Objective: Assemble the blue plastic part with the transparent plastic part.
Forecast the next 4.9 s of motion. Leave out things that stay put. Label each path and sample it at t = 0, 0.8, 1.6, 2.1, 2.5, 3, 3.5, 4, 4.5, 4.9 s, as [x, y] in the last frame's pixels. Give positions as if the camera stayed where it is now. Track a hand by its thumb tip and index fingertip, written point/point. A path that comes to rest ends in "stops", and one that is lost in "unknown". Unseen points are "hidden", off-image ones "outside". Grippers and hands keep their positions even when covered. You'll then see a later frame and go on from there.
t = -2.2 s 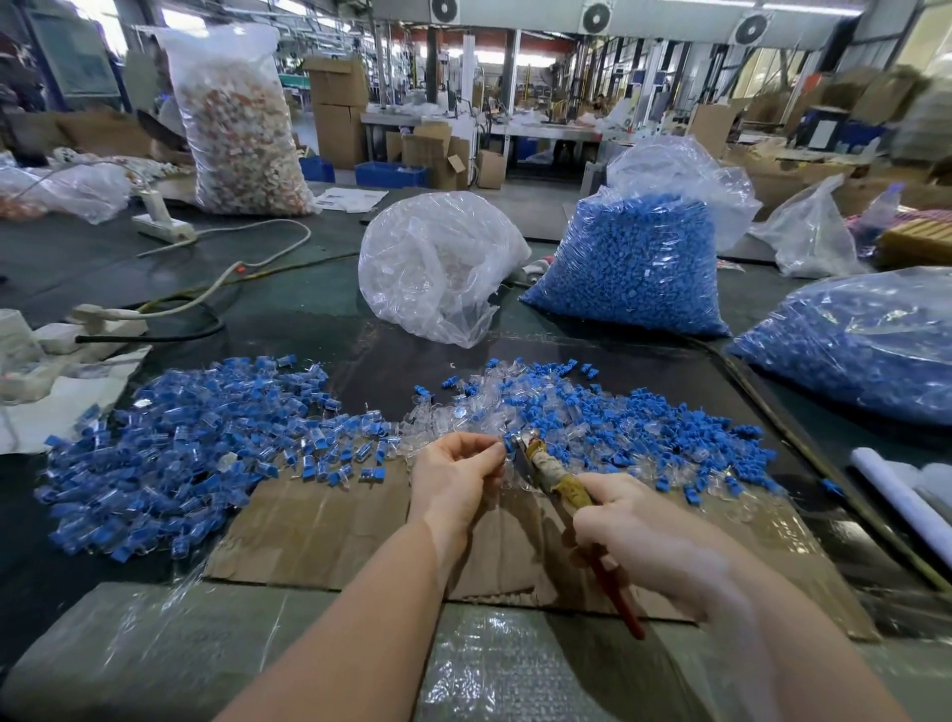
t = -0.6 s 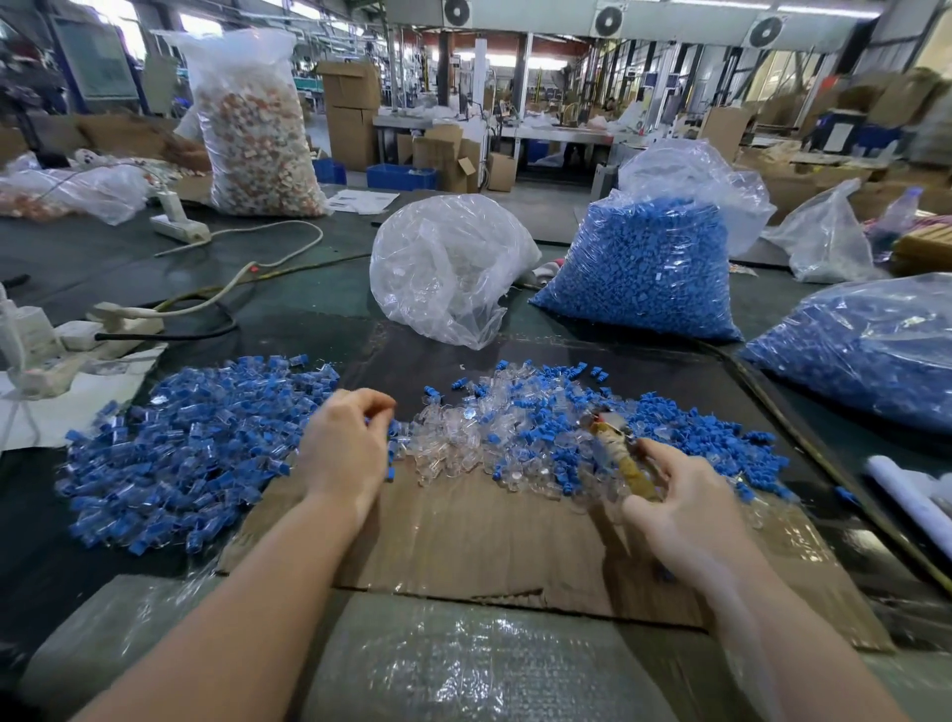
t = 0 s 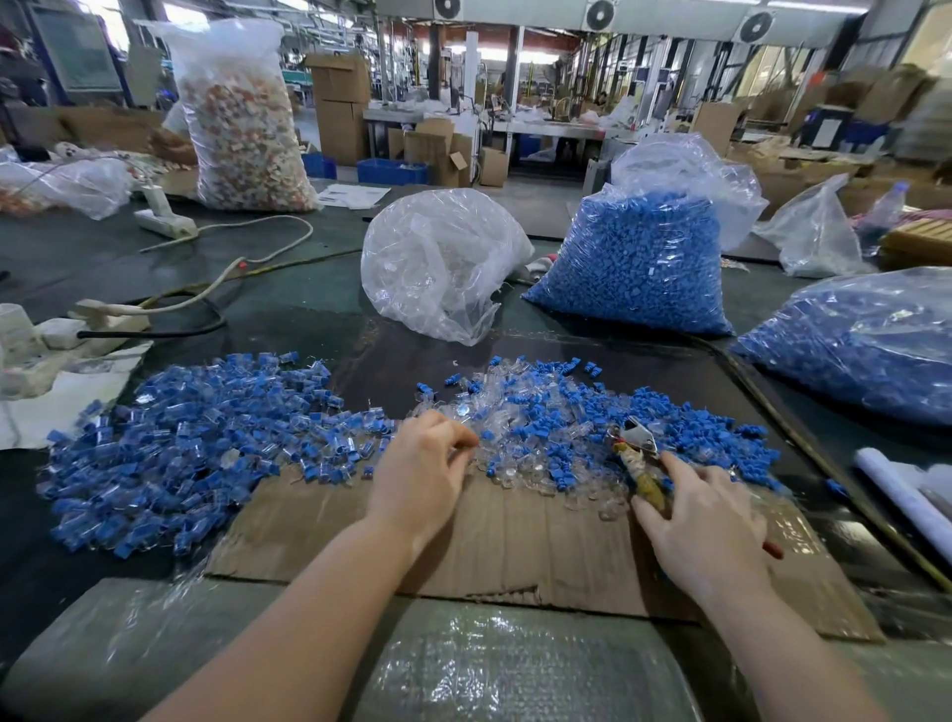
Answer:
pliers with red and yellow-taped handles: [657, 482] [673, 494] stops
small blue plastic part: hidden hidden hidden [558, 469] [553, 472] [533, 472] [527, 477] stops
left hand: [473, 443]/[478, 431] [520, 471]/[518, 465] [525, 474]/[521, 469] [509, 468]/[526, 456] [512, 471]/[520, 461] [512, 473]/[518, 470] [518, 478]/[525, 471] [511, 468]/[524, 461] [513, 471]/[526, 465] [518, 475]/[524, 467]
right hand: [631, 483]/[667, 436] [567, 470]/[554, 472] [548, 457]/[552, 469] [557, 485]/[554, 468] [551, 484]/[546, 462] [546, 481]/[541, 478] [525, 486]/[543, 500] [511, 491]/[517, 468] [505, 493]/[520, 475] [503, 494]/[520, 475]

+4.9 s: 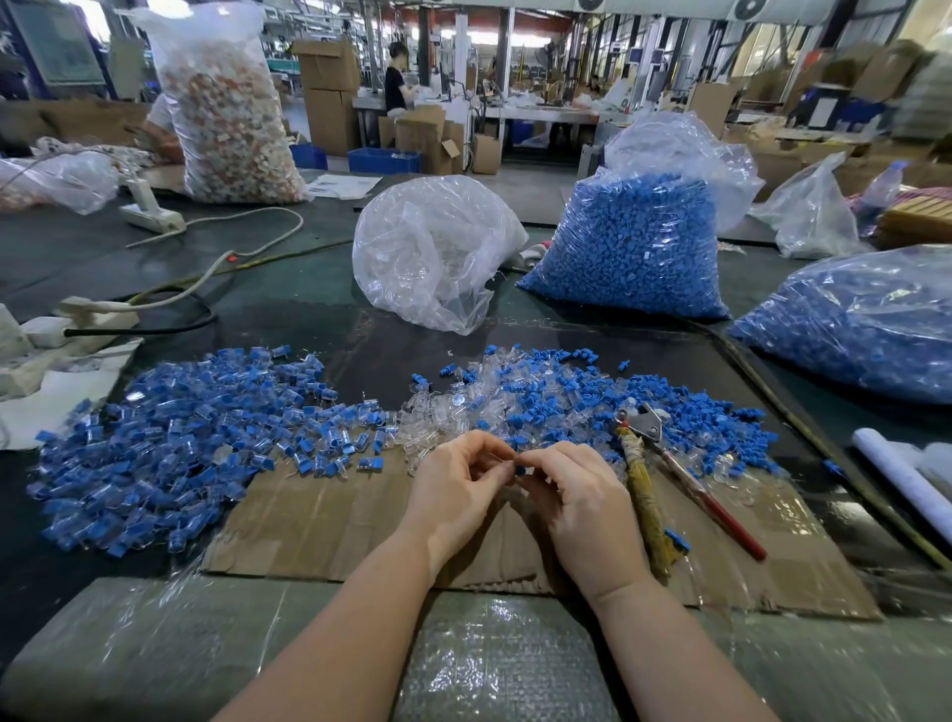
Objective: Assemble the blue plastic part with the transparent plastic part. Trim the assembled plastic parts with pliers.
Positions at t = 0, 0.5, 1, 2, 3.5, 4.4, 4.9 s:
pliers with red and yellow-taped handles: [668, 481] [668, 481] [651, 461] [564, 475] [570, 481] [639, 455] [660, 463]
small blue plastic part: [519, 467] hidden hidden [500, 420] [505, 423] hidden hidden
small transparent plastic part: [515, 462] hidden hidden [494, 424] [501, 426] hidden hidden
left hand: [515, 463]/[521, 455] [514, 464]/[518, 457] [511, 460]/[515, 452] [492, 423]/[495, 419] [496, 424]/[498, 419] [346, 405]/[346, 386] [527, 450]/[525, 427]
right hand: [500, 482]/[517, 463] [567, 441]/[589, 407] [629, 481]/[672, 467] [547, 474]/[561, 489] [556, 472]/[567, 490] [610, 454]/[646, 422] [591, 445]/[601, 413]

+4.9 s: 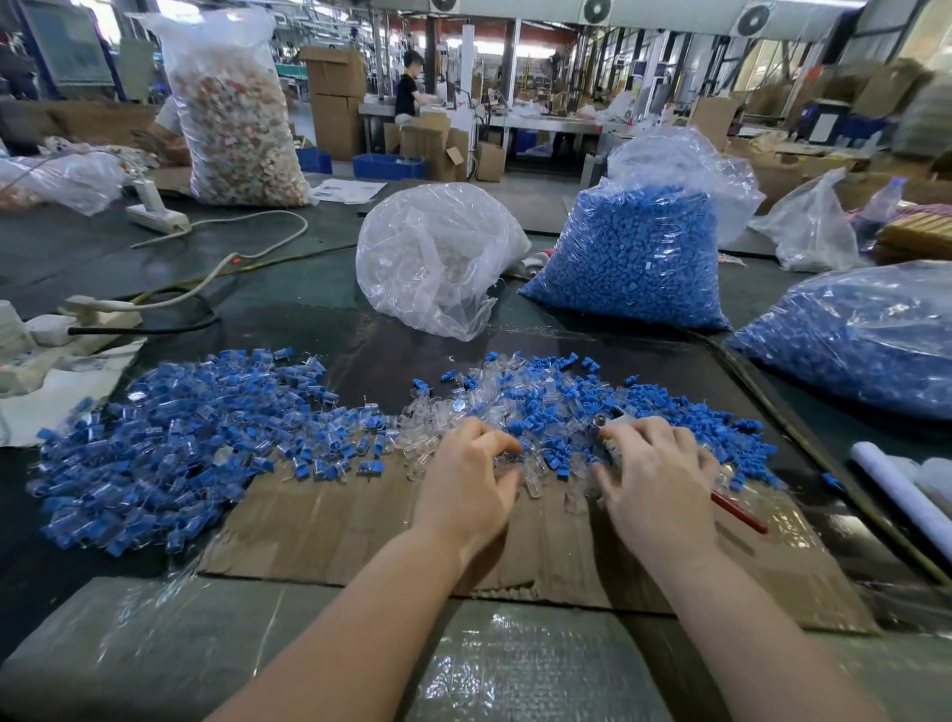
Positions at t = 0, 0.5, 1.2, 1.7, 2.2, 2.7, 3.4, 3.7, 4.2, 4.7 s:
pliers with red and yellow-taped handles: [711, 494] [711, 494] [711, 494] [711, 494] [711, 494] [711, 494] [711, 494] [638, 466] [561, 471] [557, 504]
small blue plastic part: hidden [559, 467] [541, 470] [540, 473] [528, 476] [527, 480] [527, 481] [517, 468] [501, 446] [498, 442]
small transparent plastic part: hidden hidden [520, 482] [528, 477] [521, 472] [521, 472] [522, 474] [520, 471] [496, 449] [492, 445]
left hand: [526, 457]/[524, 435] [548, 484]/[547, 459] [528, 478]/[532, 470] [527, 480]/[527, 476] [518, 475]/[524, 469] [514, 472]/[529, 469] [523, 477]/[526, 471] [517, 472]/[520, 463] [494, 451]/[495, 445] [490, 447]/[491, 443]
right hand: [589, 454]/[600, 422] [572, 454]/[553, 451] [552, 480]/[546, 475] [550, 482]/[546, 481] [533, 488]/[544, 502] [522, 496]/[521, 468] [577, 458]/[598, 424] [621, 489]/[665, 444] [551, 485]/[569, 510] [558, 522]/[564, 521]

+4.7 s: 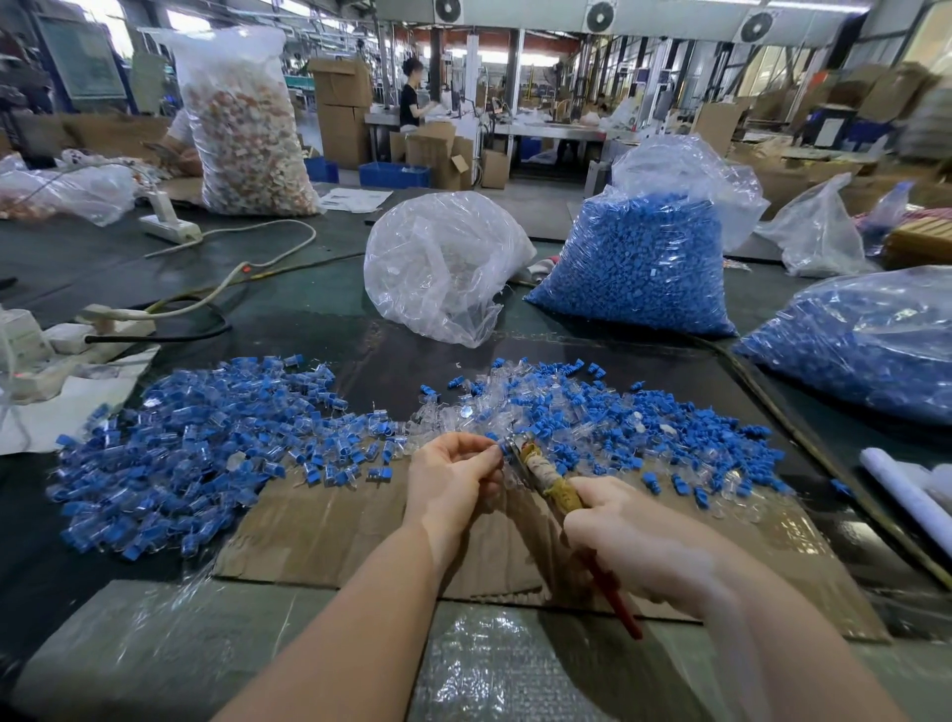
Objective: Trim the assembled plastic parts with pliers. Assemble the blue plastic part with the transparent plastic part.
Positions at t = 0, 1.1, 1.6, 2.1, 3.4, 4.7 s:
pliers with red and yellow-taped handles: [567, 508] [652, 475] [675, 476] [671, 474] [688, 496] [688, 496]
small transparent plastic part: hidden hidden hidden hidden [593, 451] [533, 466]
left hand: [498, 452]/[498, 449] [370, 405]/[374, 397] [422, 428]/[428, 417] [604, 504]/[611, 483] [598, 475]/[601, 423] [530, 464]/[544, 452]
right hand: [566, 527]/[572, 526] [631, 495]/[657, 439] [649, 476]/[688, 440] [642, 476]/[681, 427] [605, 456]/[602, 448] [559, 483]/[560, 486]

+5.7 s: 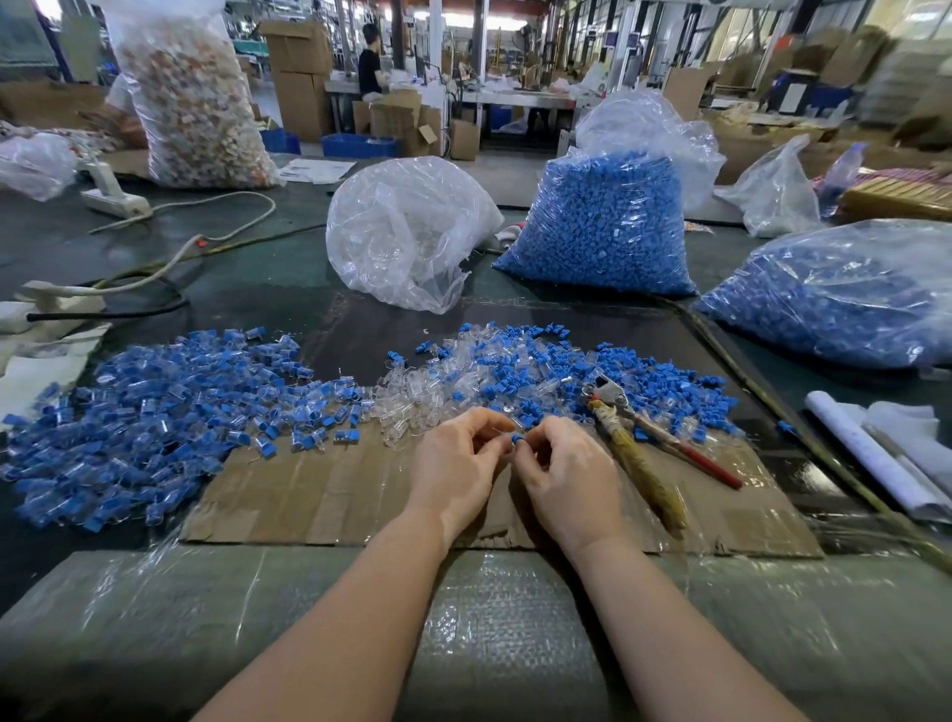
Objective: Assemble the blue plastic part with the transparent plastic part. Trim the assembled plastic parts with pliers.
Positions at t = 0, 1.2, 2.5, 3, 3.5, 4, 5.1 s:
pliers with red and yellow-taped handles: [644, 441] [644, 441] [545, 449] [542, 455] [536, 456] [536, 457] [615, 440]
small blue plastic part: [516, 438] [515, 434] [493, 403] [486, 400] [481, 404] [481, 408] hidden
small transparent plastic part: [509, 436] [511, 431] [488, 406] [481, 405] [476, 407] [477, 411] hidden
left hand: [509, 435]/[521, 427] [509, 428]/[521, 422] [487, 403]/[489, 398] [476, 403]/[480, 397] [470, 405]/[476, 398] [473, 410]/[481, 401] [433, 389]/[434, 388]
right hand: [518, 441]/[530, 453] [509, 434]/[508, 424] [535, 441]/[555, 466] [544, 484]/[540, 476] [531, 478]/[543, 473] [530, 482]/[536, 474] [595, 440]/[628, 397]

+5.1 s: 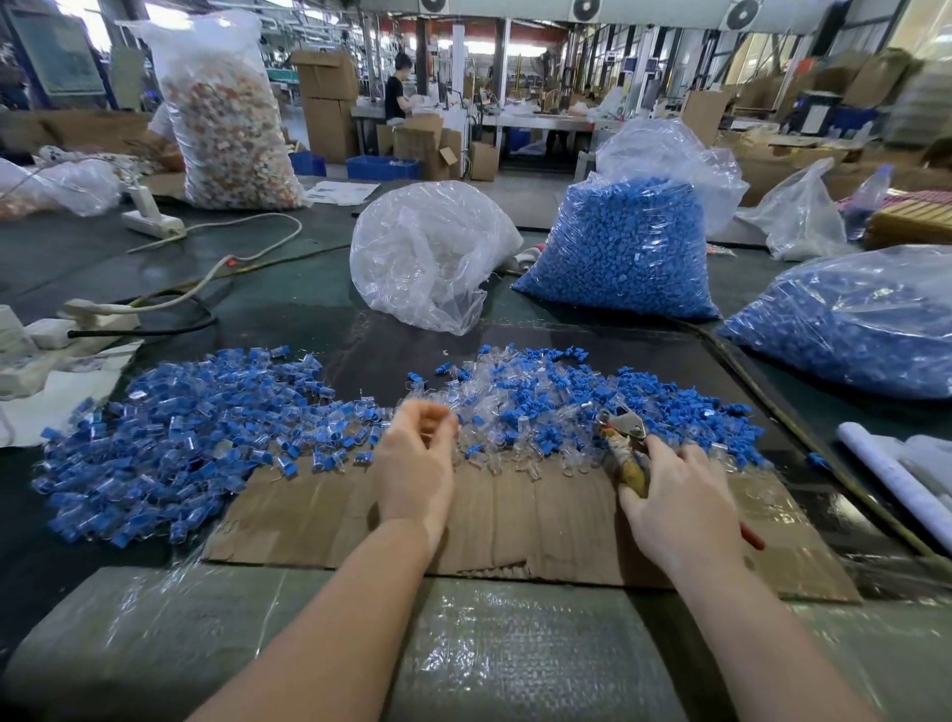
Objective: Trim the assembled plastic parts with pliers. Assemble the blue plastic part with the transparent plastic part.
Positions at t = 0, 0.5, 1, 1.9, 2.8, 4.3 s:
pliers with red and yellow-taped handles: [637, 469] [635, 469] [665, 478] stops
small blue plastic part: hidden hidden hidden hidden [549, 451] [534, 473]
small transparent plastic part: hidden hidden hidden hidden [522, 440] [528, 468]
left hand: [452, 412]/[455, 412] [352, 407]/[349, 400] [468, 433]/[468, 417] [483, 453]/[483, 452] [523, 445]/[526, 436] [527, 474]/[532, 466]
right hand: [616, 469]/[650, 424] [605, 464]/[644, 441] [550, 432]/[546, 430] [557, 441]/[549, 440] [563, 467]/[558, 458] [533, 481]/[546, 497]

